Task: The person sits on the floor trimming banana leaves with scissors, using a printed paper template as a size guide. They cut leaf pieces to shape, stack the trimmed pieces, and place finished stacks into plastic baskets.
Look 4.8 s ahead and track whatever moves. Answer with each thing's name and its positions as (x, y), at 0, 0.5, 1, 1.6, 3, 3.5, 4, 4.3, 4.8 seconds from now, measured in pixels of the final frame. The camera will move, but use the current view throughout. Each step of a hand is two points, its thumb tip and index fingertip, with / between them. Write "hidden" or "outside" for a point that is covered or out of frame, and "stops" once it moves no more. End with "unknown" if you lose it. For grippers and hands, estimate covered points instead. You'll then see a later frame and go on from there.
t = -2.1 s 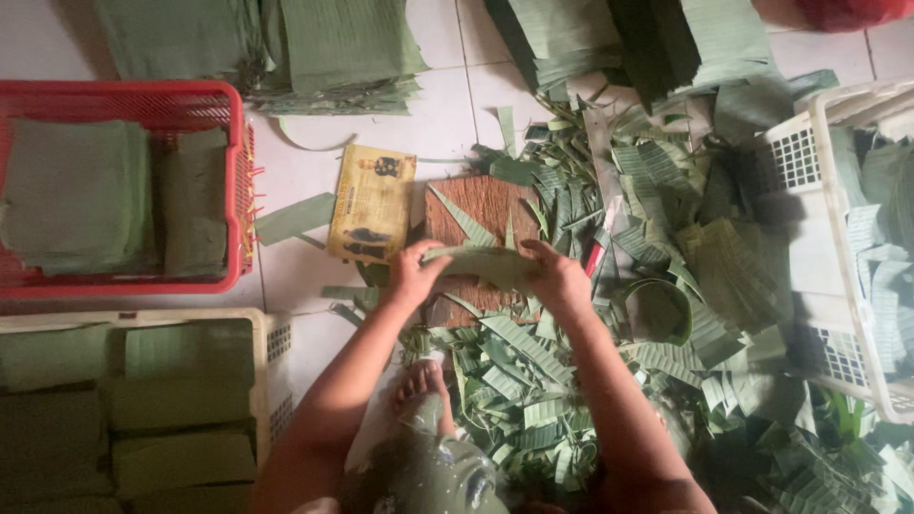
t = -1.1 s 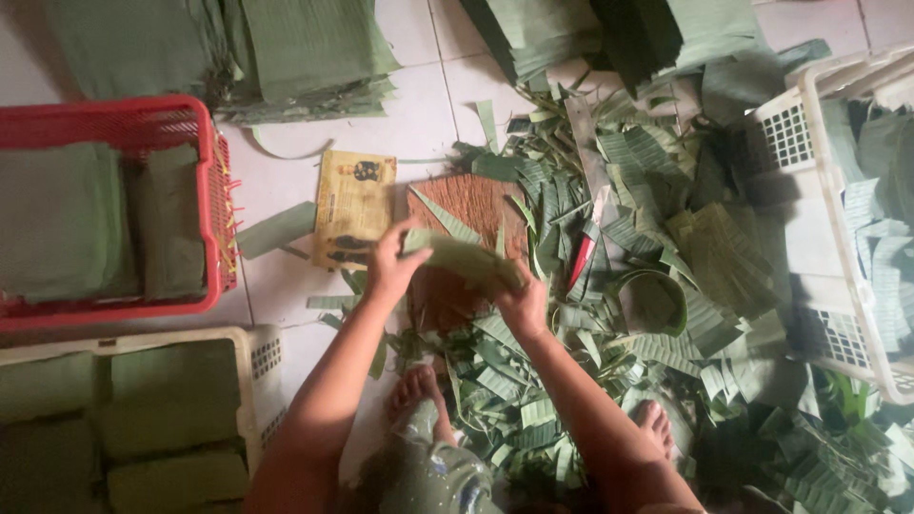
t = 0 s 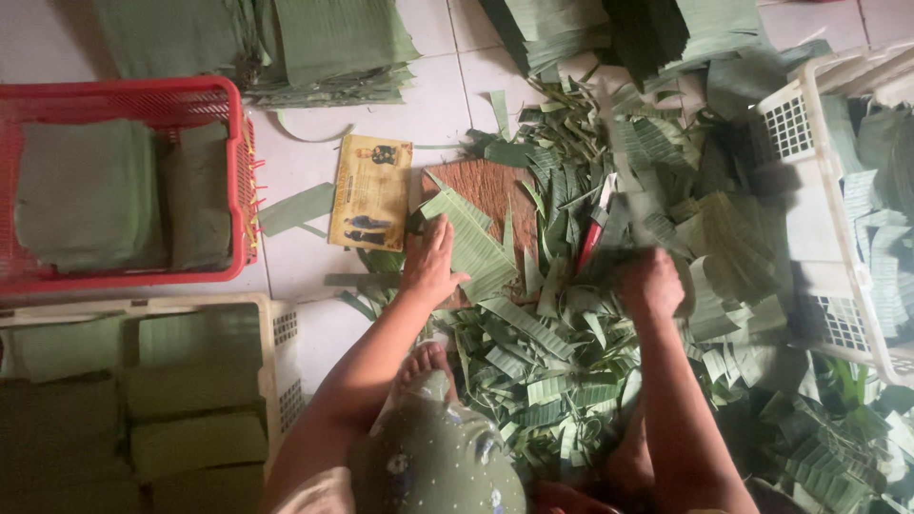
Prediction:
small bunch of banana leaf strips: (468, 246) (451, 240) (455, 214) stops
long metal ruler: (638, 200) (463, 252) (465, 246) stops
red utility knife: (596, 226) (596, 226) (596, 226) (597, 214) (462, 199) (471, 216) (516, 284) (468, 205) (471, 214)
left hand: (468, 277)/(446, 221) (455, 275)/(432, 211) (459, 271)/(440, 209) (460, 266)/(442, 206) (439, 239)/(436, 193) (443, 242)/(440, 195) (466, 256)/(438, 196) (439, 240)/(438, 191) (441, 237)/(438, 190)
right hand: (639, 254)/(648, 254) (491, 306)/(495, 314) (493, 301)/(502, 307) (587, 228)/(601, 231) (462, 218)/(476, 213) (474, 234)/(486, 229) (517, 304)/(526, 297) (469, 221)/(481, 218) (471, 231)/(485, 228)

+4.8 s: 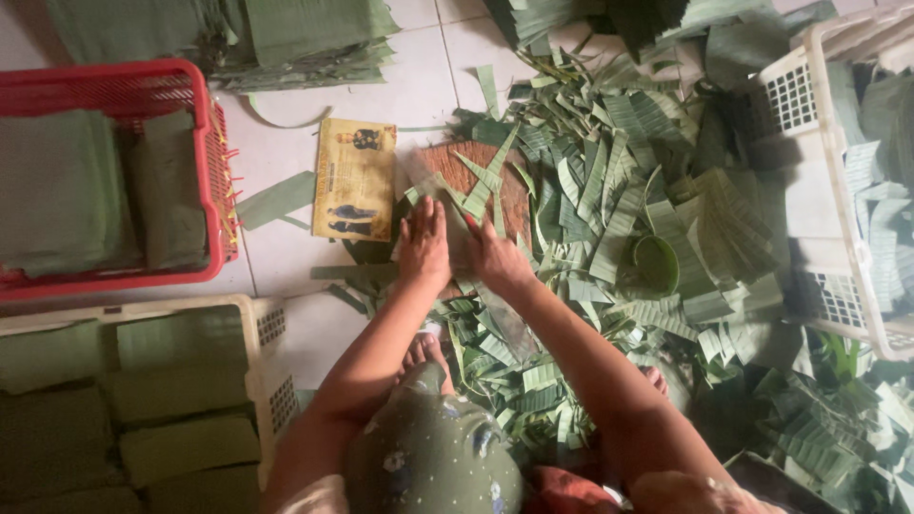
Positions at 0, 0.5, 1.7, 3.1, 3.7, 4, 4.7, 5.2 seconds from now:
small bunch of banana leaf strips: (454, 226) (454, 226) (454, 226) (436, 223) outside hidden hidden hidden
red utility knife: (470, 220) (515, 279) (573, 195) (573, 219) stops
left hand: (440, 246)/(434, 198) (466, 262)/(435, 199) (464, 263)/(428, 196) (436, 266)/(400, 214) (471, 334)/(470, 287) (465, 335)/(467, 290) (370, 259)/(343, 214) (374, 188)/(349, 139)
right hand: (471, 240)/(485, 236) (523, 295)/(533, 290) (529, 227)/(564, 200) (461, 232)/(462, 216) outside outside (643, 105)/(688, 51) (467, 10)/outside

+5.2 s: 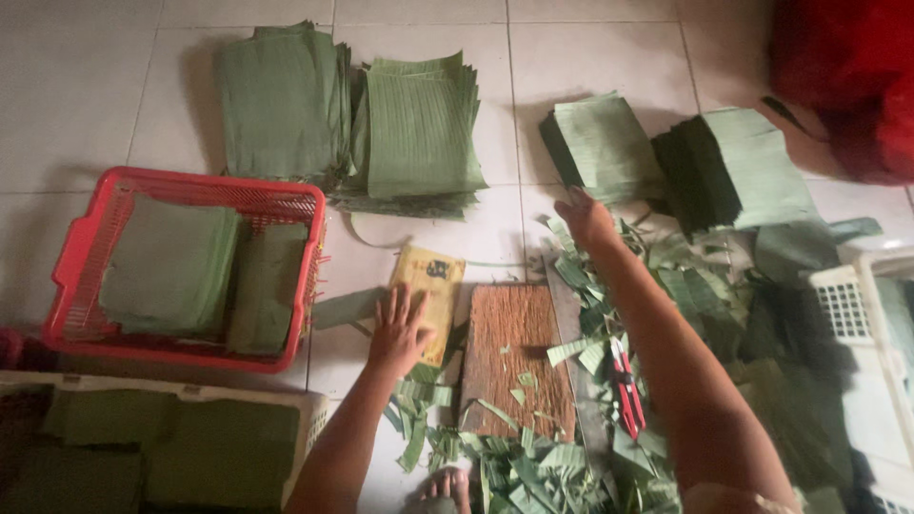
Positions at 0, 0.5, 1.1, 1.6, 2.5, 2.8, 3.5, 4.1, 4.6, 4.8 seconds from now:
thick stack of large banana leaf sheets: (420, 131) (413, 117) (406, 114) (406, 115) (421, 139) (461, 235) (504, 381) (536, 410) (493, 374) (500, 379)
left hand: (440, 327)/(429, 283) (386, 288)/(358, 261) (386, 286)/(352, 259) (384, 287)/(352, 259) (387, 281)/(353, 254) (337, 275)/(349, 275) (458, 398)/(447, 386) (468, 389)/(467, 371) (457, 417)/(449, 415) (462, 419)/(446, 402)
right hand: (553, 201)/(569, 181) (430, 142)/(463, 146) (443, 124)/(435, 141) (437, 128)/(443, 142) (474, 164)/(448, 169) (501, 287)/(500, 277) (530, 422)/(539, 403) (538, 437)/(540, 417) (519, 419)/(526, 405) (523, 428)/(537, 408)

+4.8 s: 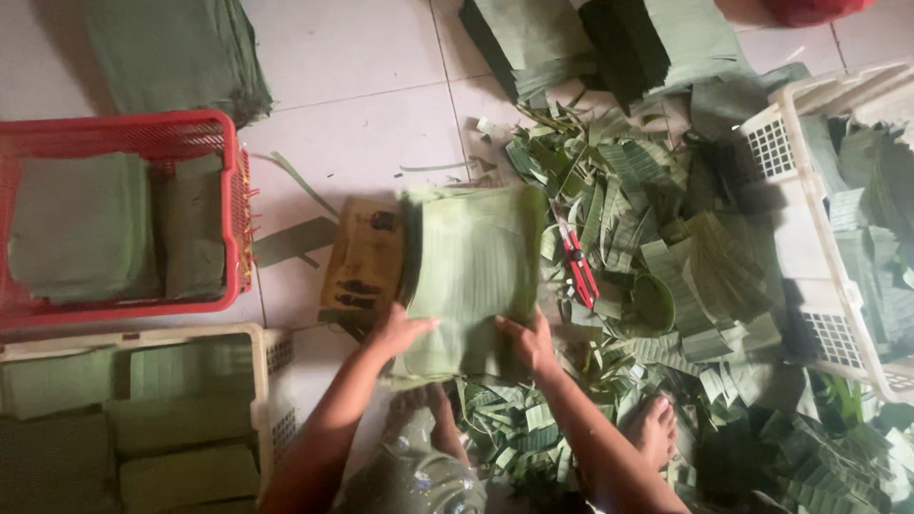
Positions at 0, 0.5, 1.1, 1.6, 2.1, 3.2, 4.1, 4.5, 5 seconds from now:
thick stack of large banana leaf sheets: (468, 278) (474, 266) (466, 266) (463, 266) (461, 260) (474, 257) stops
left hand: (437, 321)/(422, 313) (355, 219)/(354, 233) (388, 284)/(392, 282) (392, 292)/(382, 289) (388, 297)/(383, 299) (390, 298)/(388, 296) (375, 269)/(340, 264) (347, 289)/(317, 276) (359, 295)/(328, 279)
right hand: (498, 319)/(510, 300) (464, 312)/(454, 321) (472, 325)/(457, 338) (463, 351)/(465, 342) (399, 324)/(424, 286) (441, 293)/(441, 284) (420, 321)/(427, 289) (442, 425)/(420, 399) (438, 423)/(407, 398)

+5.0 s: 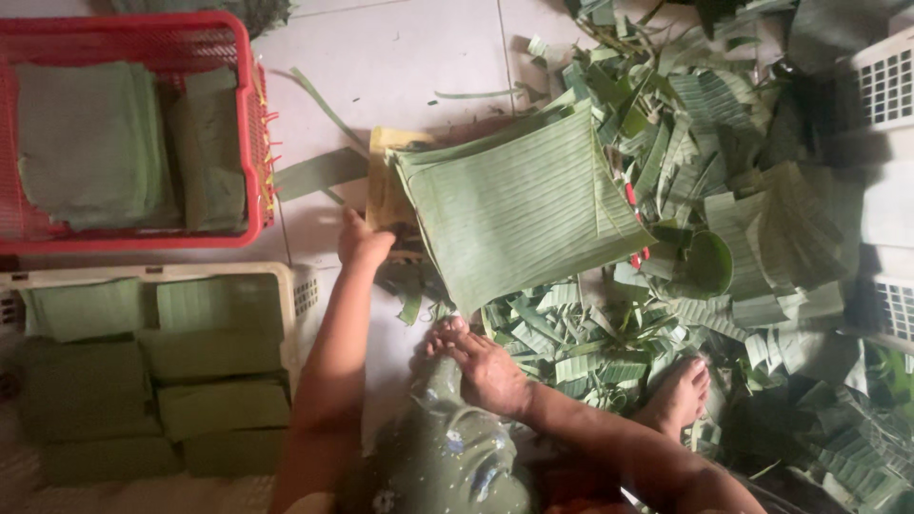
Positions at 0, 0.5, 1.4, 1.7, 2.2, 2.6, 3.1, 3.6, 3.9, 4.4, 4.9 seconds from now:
red utility knife: (634, 214) (634, 214) (634, 214) (634, 214) (634, 214) (637, 224) (623, 268) (724, 255) (843, 282) (551, 198) (550, 191)
yellow printed paper template: (390, 193) (427, 131) (489, 209) stops
left hand: (386, 234)/(354, 215) (402, 207)/(407, 206) (438, 237)/(429, 240) (437, 231)/(413, 228) (497, 257)/(498, 184) (504, 259)/(500, 184) (504, 259)/(500, 183) (501, 257)/(493, 179) (502, 258)/(492, 177) (504, 264)/(494, 178) (501, 258)/(492, 174)
right hand: (469, 373)/(439, 347) (501, 210)/(543, 150) (517, 208)/(531, 188) (516, 210)/(531, 188) (527, 203)/(539, 189) (618, 197)/(638, 196) (583, 276)/(612, 259) (694, 280)/(710, 270) (787, 293)/(823, 288) (535, 217)/(547, 210) (537, 209)/(556, 194)

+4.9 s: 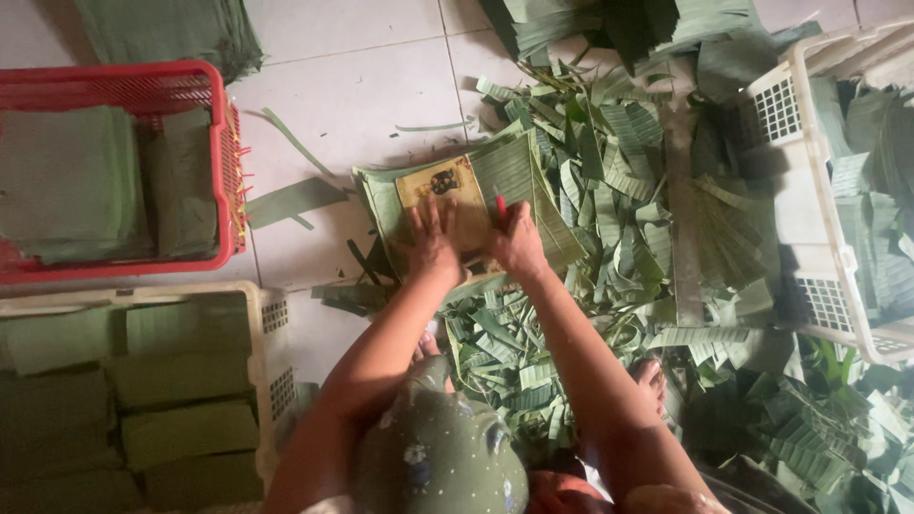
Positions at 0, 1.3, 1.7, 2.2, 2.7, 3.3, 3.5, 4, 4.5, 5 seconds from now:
red utility knife: (501, 208) (491, 210) (505, 244) (521, 293) (525, 311) (582, 257) (589, 185) (535, 178) (522, 188) (624, 126)
bunch of banana leaf offcuts: hidden hidden hidden hidden hidden (519, 221) (520, 221) (504, 222) (505, 206) (571, 193)
right hand: (492, 226)/(508, 212) (486, 224)/(498, 219) (500, 260)/(512, 256) (515, 314)/(527, 306) (520, 332)/(531, 326) (571, 265)/(580, 268) (552, 210)/(581, 213) (528, 193)/(540, 191) (519, 202)/(530, 193) (590, 165)/(604, 162)

